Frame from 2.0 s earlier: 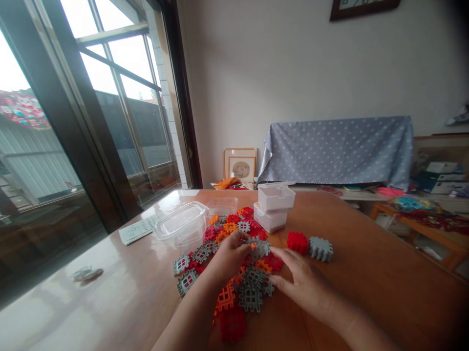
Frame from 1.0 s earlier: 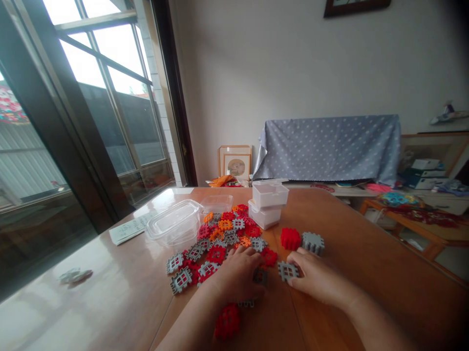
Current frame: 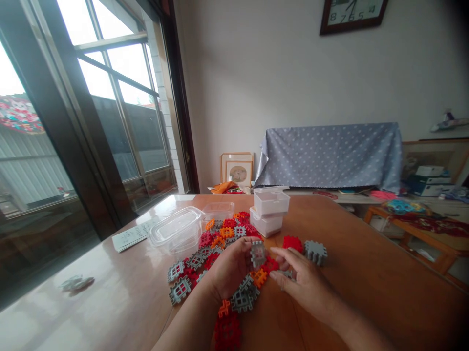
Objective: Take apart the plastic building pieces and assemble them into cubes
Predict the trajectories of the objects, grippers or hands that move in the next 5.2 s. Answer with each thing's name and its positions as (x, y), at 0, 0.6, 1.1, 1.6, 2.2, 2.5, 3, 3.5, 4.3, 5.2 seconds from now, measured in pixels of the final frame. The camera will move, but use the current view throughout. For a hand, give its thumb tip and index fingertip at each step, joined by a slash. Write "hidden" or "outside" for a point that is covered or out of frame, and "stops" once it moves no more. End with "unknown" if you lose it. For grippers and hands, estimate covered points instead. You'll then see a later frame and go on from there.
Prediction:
gray plastic building piece: (258, 254) (268, 260) (264, 263) (270, 262) (271, 279) (272, 273) (289, 274) (288, 278) stops
gray plastic building piece: (243, 298) (243, 298) (243, 298) (243, 298) (243, 298) (243, 298) (243, 298) (243, 298) (244, 297) (269, 253)
left hand: (253, 245)/(260, 244) (260, 257)/(260, 254) (260, 256)/(257, 253) (265, 257)/(258, 251) (270, 268)/(264, 258) (270, 266)/(261, 254) (260, 252)/(254, 250) (257, 253)/(253, 253) (247, 280)/(248, 275) (266, 256)/(259, 253)
right hand: (275, 273)/(270, 252) (282, 272)/(271, 246) (278, 278)/(269, 259) (276, 277)/(269, 255) (284, 281)/(273, 268) (279, 285)/(269, 257) (293, 280)/(289, 269) (293, 290)/(290, 279) (281, 278)/(275, 265) (279, 267)/(275, 243)

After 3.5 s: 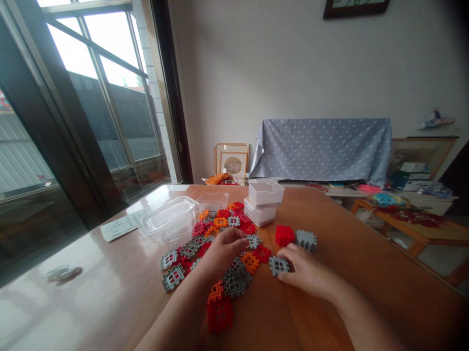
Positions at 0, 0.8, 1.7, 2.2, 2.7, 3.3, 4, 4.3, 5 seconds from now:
gray plastic building piece: (236, 283) (237, 283) (261, 242) (267, 245) (270, 246) (279, 263) (280, 263) (272, 267) (272, 267)
left hand: (249, 241)/(246, 241) (240, 266)/(241, 262) (259, 244)/(252, 241) (265, 244)/(260, 249) (272, 250)/(263, 250) (261, 255)/(262, 256) (259, 260)/(262, 258) (257, 257)/(260, 257) (258, 282)/(260, 271)
right hand: (282, 275)/(281, 265) (272, 264)/(267, 252) (271, 255)/(268, 232) (274, 251)/(273, 233) (276, 259)/(274, 232) (287, 276)/(280, 261) (285, 278)/(275, 257) (284, 260)/(280, 246) (295, 277)/(298, 255)

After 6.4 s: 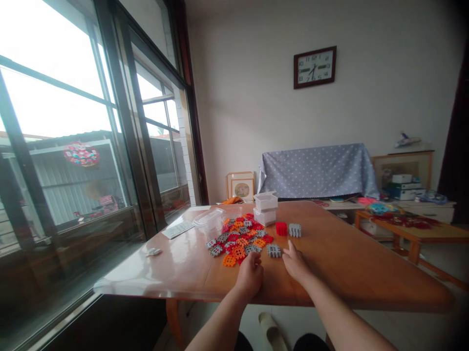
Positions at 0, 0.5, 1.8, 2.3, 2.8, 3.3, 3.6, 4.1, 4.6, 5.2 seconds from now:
gray plastic building piece: (251, 250) (251, 250) (259, 237) (263, 244) (265, 244) (273, 244) stops
left hand: (258, 269)/(261, 259) (252, 256)/(252, 245) (260, 241)/(255, 243) (261, 247)/(258, 248) (257, 243)/(260, 246) (256, 241)/(261, 242) (255, 239)/(262, 242) (257, 238)/(265, 241) (257, 239)/(263, 242) (254, 245)/(252, 243)
right hand: (286, 255)/(288, 240) (286, 256)/(287, 241) (282, 252)/(283, 240) (269, 253)/(268, 237) (272, 252)/(269, 237) (281, 249)/(279, 239) (281, 252)/(278, 241) (281, 253)/(278, 249) (281, 247)/(280, 245) (283, 245)/(280, 247)

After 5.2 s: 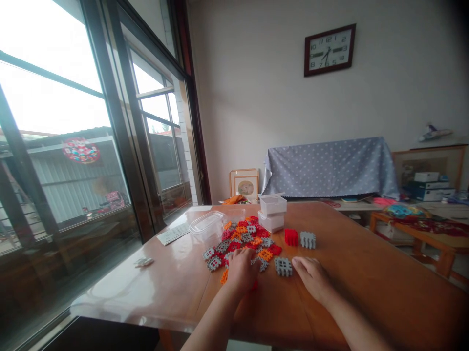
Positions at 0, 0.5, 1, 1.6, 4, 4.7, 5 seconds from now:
gray plastic building piece: hidden hidden (258, 248) (280, 260) stops
left hand: (259, 262)/(257, 258) (261, 259)/(258, 267) (256, 245)/(257, 250) (274, 254)/(275, 256) unknown
right hand: (294, 261)/(291, 262) (294, 263)/(292, 265) (295, 263)/(293, 257) (291, 270)/(292, 245) (293, 271)/(295, 276) (294, 269)/(291, 268) (295, 269)/(290, 263)

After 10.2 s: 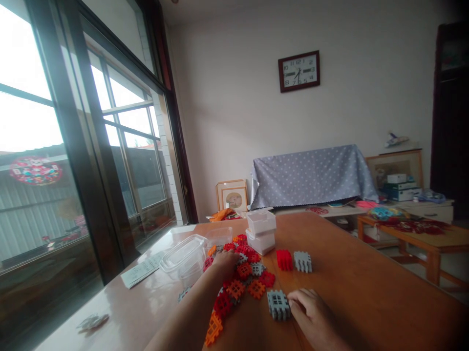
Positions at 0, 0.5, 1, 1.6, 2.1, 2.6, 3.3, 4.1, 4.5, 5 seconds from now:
gray plastic building piece: (258, 269) (258, 269) (258, 269) (258, 269) hidden hidden hidden (238, 296) (247, 335) outside
left hand: (232, 273)/(239, 261) (233, 256)/(234, 258) (221, 282)/(227, 274) (255, 278)/(264, 262) (256, 283)/(263, 268) unknown
right hand: (291, 301)/(288, 308) (291, 301)/(289, 309) (293, 304)/(289, 310) (293, 302)/(289, 308) (293, 301)/(289, 309) (292, 301)/(289, 309) (293, 304)/(289, 310) (293, 305)/(290, 308) (297, 302)/(292, 293) outside/(256, 331)

